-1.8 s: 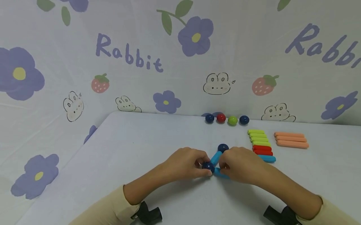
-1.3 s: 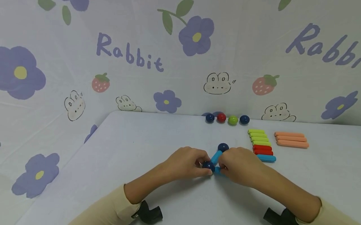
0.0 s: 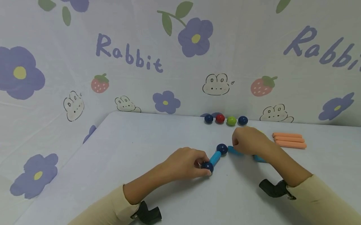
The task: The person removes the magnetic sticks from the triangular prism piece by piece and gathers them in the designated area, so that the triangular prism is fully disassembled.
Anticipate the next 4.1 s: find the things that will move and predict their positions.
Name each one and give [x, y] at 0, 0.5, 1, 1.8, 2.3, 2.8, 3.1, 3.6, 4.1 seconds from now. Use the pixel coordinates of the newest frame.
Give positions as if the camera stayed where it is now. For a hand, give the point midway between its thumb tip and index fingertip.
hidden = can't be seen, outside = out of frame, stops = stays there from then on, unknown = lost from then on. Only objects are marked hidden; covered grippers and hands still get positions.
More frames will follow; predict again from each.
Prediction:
blue magnetic stick: [235, 151] [219, 137] [208, 135] [249, 166] [266, 167] stops
blue magnetic stick: [215, 158] [215, 158] [215, 158] [215, 158] [215, 158] [215, 158] [215, 158] [213, 156] [210, 151]
dark blue magnetic ball: [222, 149] [222, 149] [222, 149] [222, 149] [222, 149] [222, 149] [222, 149] [218, 146] [212, 138]
right hand: [233, 146] [218, 132] [211, 132] [243, 159] [271, 157] [269, 155] [252, 151] [216, 145] [210, 142]

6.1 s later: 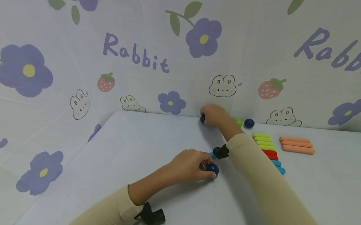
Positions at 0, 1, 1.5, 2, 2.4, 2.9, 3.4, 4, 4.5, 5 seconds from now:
blue magnetic stick: [212, 156] [212, 156] [217, 156] [229, 165] [254, 181] [274, 181] [275, 177] stops
dark blue magnetic ball: [212, 170] [212, 169] [212, 169] [212, 169] [213, 170] [212, 170] [213, 170] [212, 169] [212, 169] [199, 136]
left hand: [213, 166] [213, 165] [214, 165] [213, 165] [214, 165] [214, 165] [214, 165] [214, 165] [214, 166] [203, 136]
right hand: [206, 119] [204, 124] [211, 152] [226, 159] [248, 175] [266, 175] [269, 172] [268, 170] [274, 168] [274, 167]

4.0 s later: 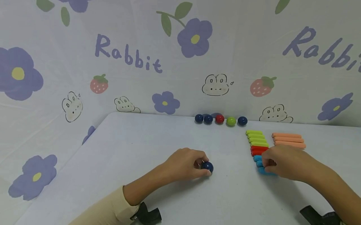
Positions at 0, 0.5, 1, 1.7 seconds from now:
dark blue magnetic ball: [207, 167] [207, 168] [194, 135] [187, 115]
left hand: [209, 163] [208, 164] [197, 135] [191, 116]
right hand: [261, 167] [267, 164] stops

